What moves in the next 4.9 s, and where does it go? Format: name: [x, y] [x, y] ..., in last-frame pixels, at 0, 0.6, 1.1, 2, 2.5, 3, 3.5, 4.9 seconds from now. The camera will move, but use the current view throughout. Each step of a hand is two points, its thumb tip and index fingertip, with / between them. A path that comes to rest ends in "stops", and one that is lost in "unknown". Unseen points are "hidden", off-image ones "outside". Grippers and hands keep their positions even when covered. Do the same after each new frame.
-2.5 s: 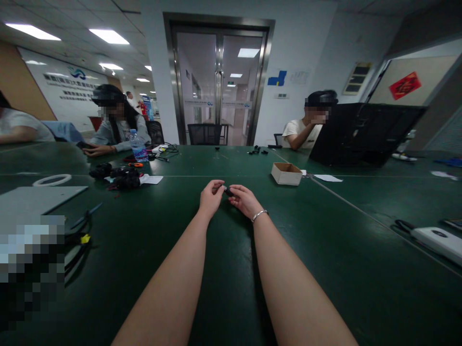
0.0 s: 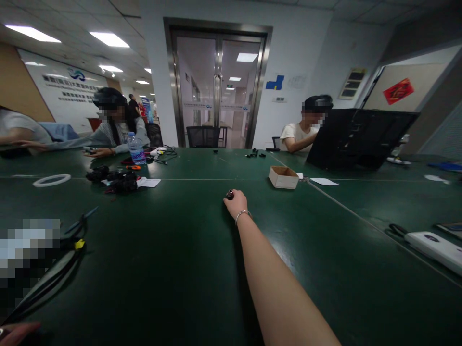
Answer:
right hand: [226, 199]/[227, 197] [226, 200]/[226, 197] [226, 199]/[226, 196] [227, 198]/[223, 192] [226, 192]/[227, 188] stops

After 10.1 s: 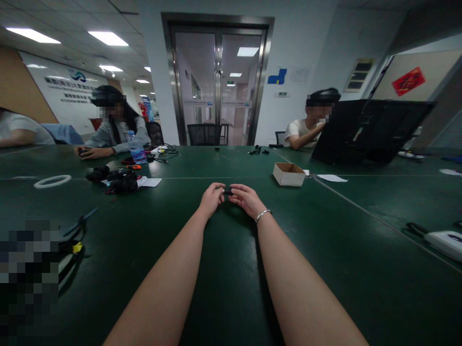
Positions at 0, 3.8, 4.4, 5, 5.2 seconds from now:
right hand: [231, 191]/[231, 187] [302, 205]/[299, 202] [223, 188]/[223, 188] [225, 188]/[229, 186] [226, 187]/[230, 186]

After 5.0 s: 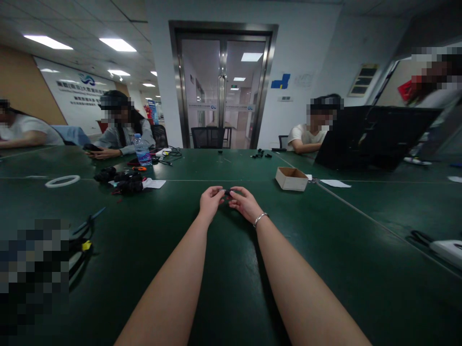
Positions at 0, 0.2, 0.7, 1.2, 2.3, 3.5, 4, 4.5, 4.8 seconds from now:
left hand: [226, 190]/[223, 188] [227, 190]/[223, 192] [224, 188]/[222, 200] [226, 191]/[223, 194] [227, 190]/[223, 190] [225, 190]/[223, 198] [224, 189]/[222, 198] [217, 189]/[219, 202] [219, 188]/[221, 196]
right hand: [228, 192]/[232, 189] [229, 191]/[232, 190] [229, 193]/[230, 190] [229, 191]/[231, 192] [230, 189]/[232, 195] [229, 189]/[231, 193] [227, 192]/[230, 193] [223, 201]/[226, 193] [224, 195]/[227, 192]

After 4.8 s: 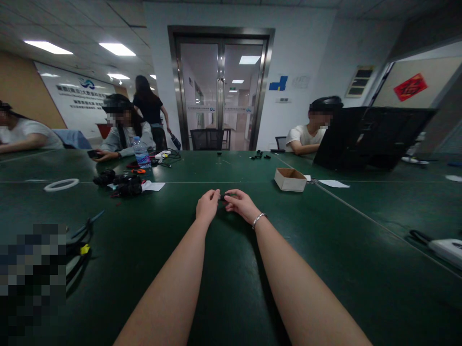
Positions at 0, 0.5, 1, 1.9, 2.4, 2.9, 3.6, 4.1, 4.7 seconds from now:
left hand: [219, 190]/[220, 198] [222, 192]/[222, 199] [222, 191]/[221, 202] [258, 226]/[277, 218] unknown

